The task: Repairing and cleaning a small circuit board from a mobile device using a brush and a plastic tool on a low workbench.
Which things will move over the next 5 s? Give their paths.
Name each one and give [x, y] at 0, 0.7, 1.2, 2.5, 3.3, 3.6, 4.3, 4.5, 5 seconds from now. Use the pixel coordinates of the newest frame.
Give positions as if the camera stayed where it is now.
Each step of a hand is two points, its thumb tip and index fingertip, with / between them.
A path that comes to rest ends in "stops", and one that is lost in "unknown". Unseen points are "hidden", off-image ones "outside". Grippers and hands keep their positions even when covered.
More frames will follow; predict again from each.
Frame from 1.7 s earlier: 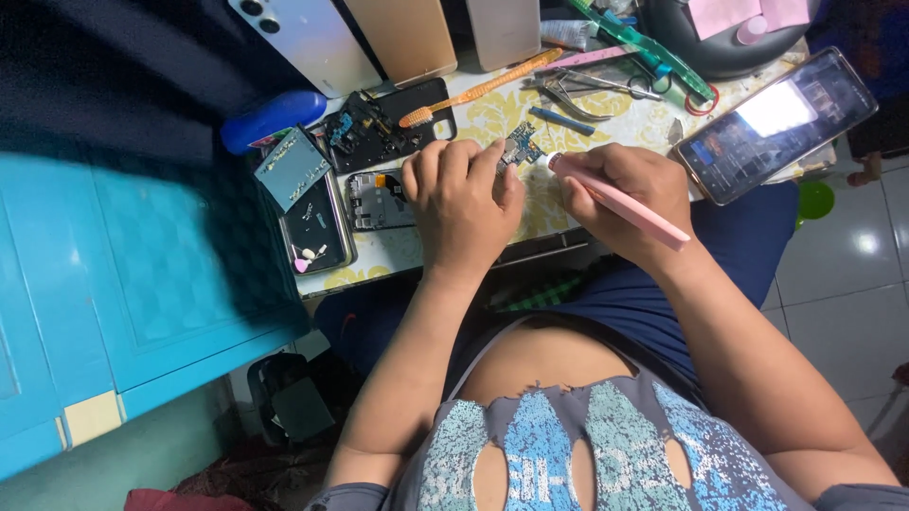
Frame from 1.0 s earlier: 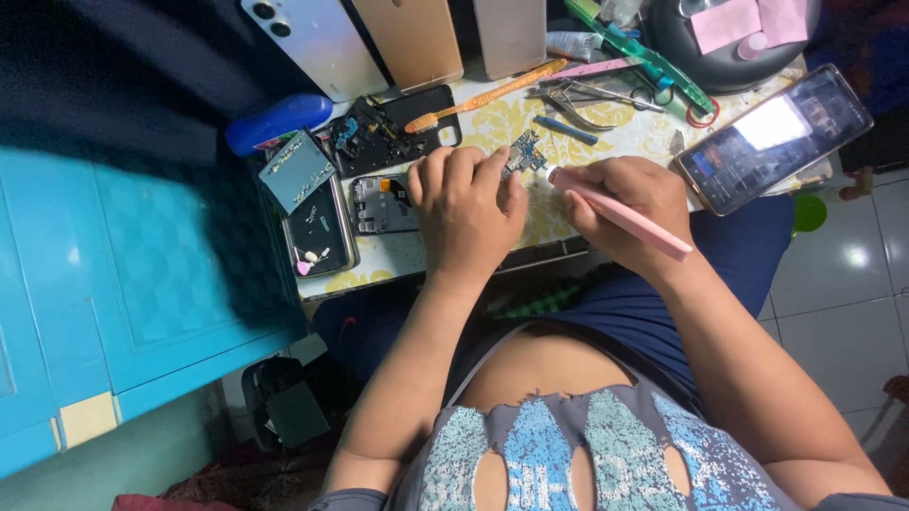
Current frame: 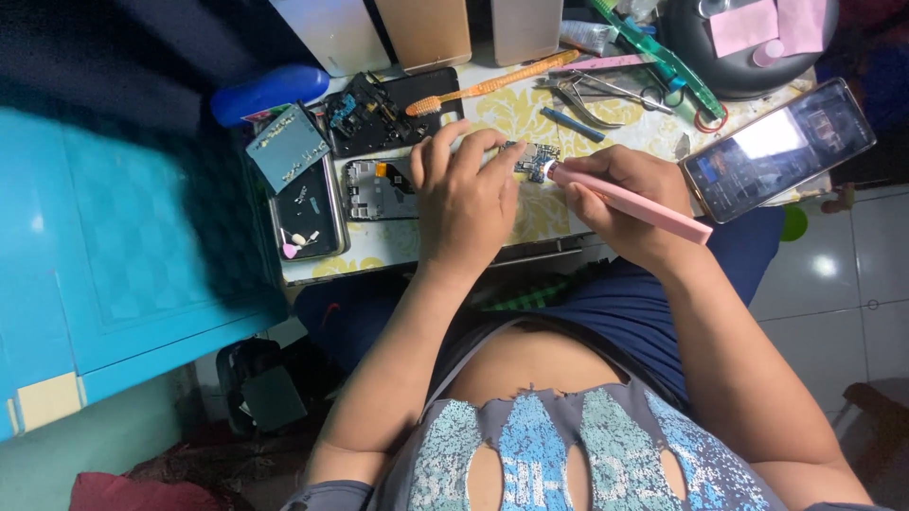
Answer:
left hand: [502, 167]/[521, 152] [524, 184]/[521, 152] stops
right hand: [566, 183]/[573, 168] [565, 180]/[568, 163] [560, 180]/[565, 160] [570, 173]/[568, 155] [575, 165]/[574, 147] [576, 165]/[574, 147] [573, 178]/[572, 162] stops

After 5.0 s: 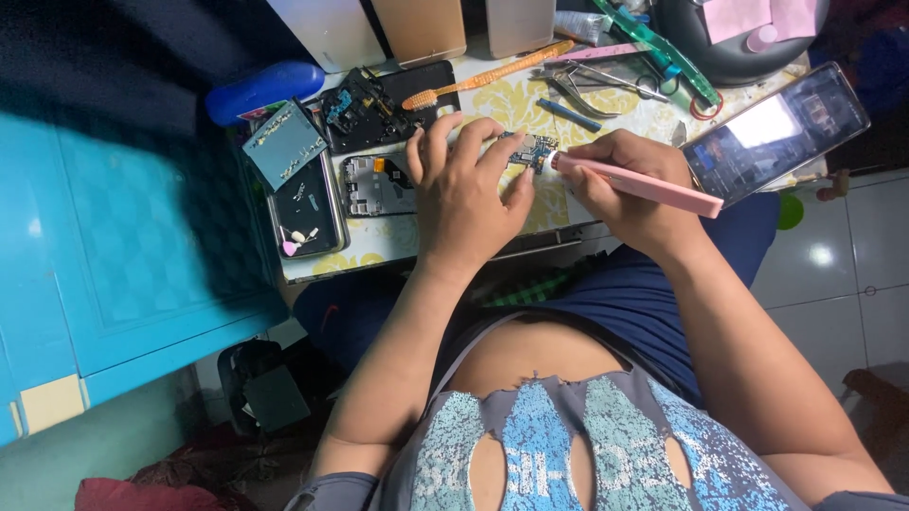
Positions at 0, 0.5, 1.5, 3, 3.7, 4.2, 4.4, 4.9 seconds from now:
pink pen-shaped rotary tool: [638, 185] [637, 184] [641, 206] [522, 219] stops
green toothbrush: [653, 44] [653, 44] [653, 44] [663, 47] [623, 167] [592, 200] [595, 167] [592, 184]
left hand: [525, 170]/[518, 144] [526, 171]/[519, 142] [583, 226]/[592, 179] [494, 195]/[517, 156] [520, 209]/[523, 170] stops
right hand: [572, 166]/[570, 152] [574, 163]/[574, 150] [636, 197]/[616, 153] [669, 67]/[692, 58] [631, 194]/[634, 160] [606, 211]/[597, 189] [602, 182]/[588, 156] [598, 192]/[591, 173]

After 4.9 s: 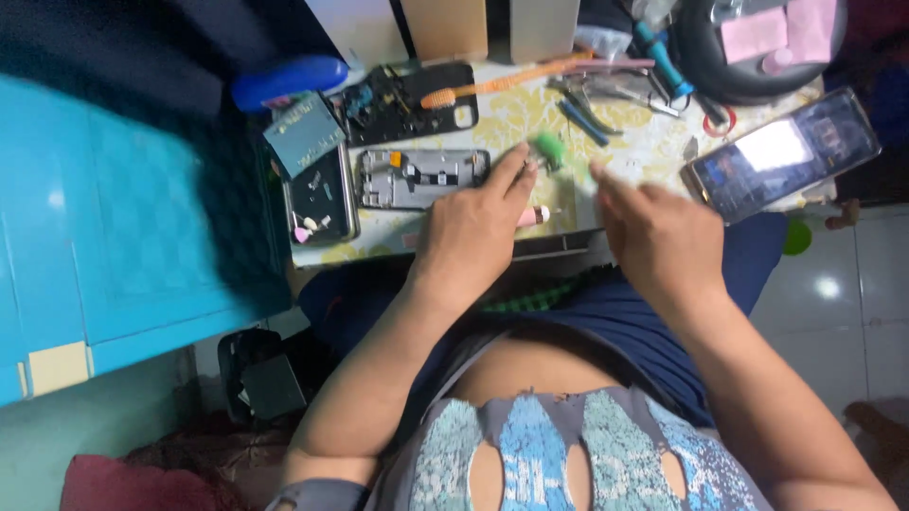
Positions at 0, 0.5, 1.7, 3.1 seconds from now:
pink pen-shaped rotary tool: [525, 219] [525, 219] [525, 219] [504, 263]
green toothbrush: [599, 189] [603, 189] [645, 253] [624, 207]
left hand: [525, 209]/[532, 172] [517, 208]/[531, 170] [534, 213]/[530, 165] [505, 183]/[565, 224]
right hand: [605, 197]/[599, 178] [610, 209]/[599, 180] [647, 277]/[641, 242] [621, 223]/[619, 195]

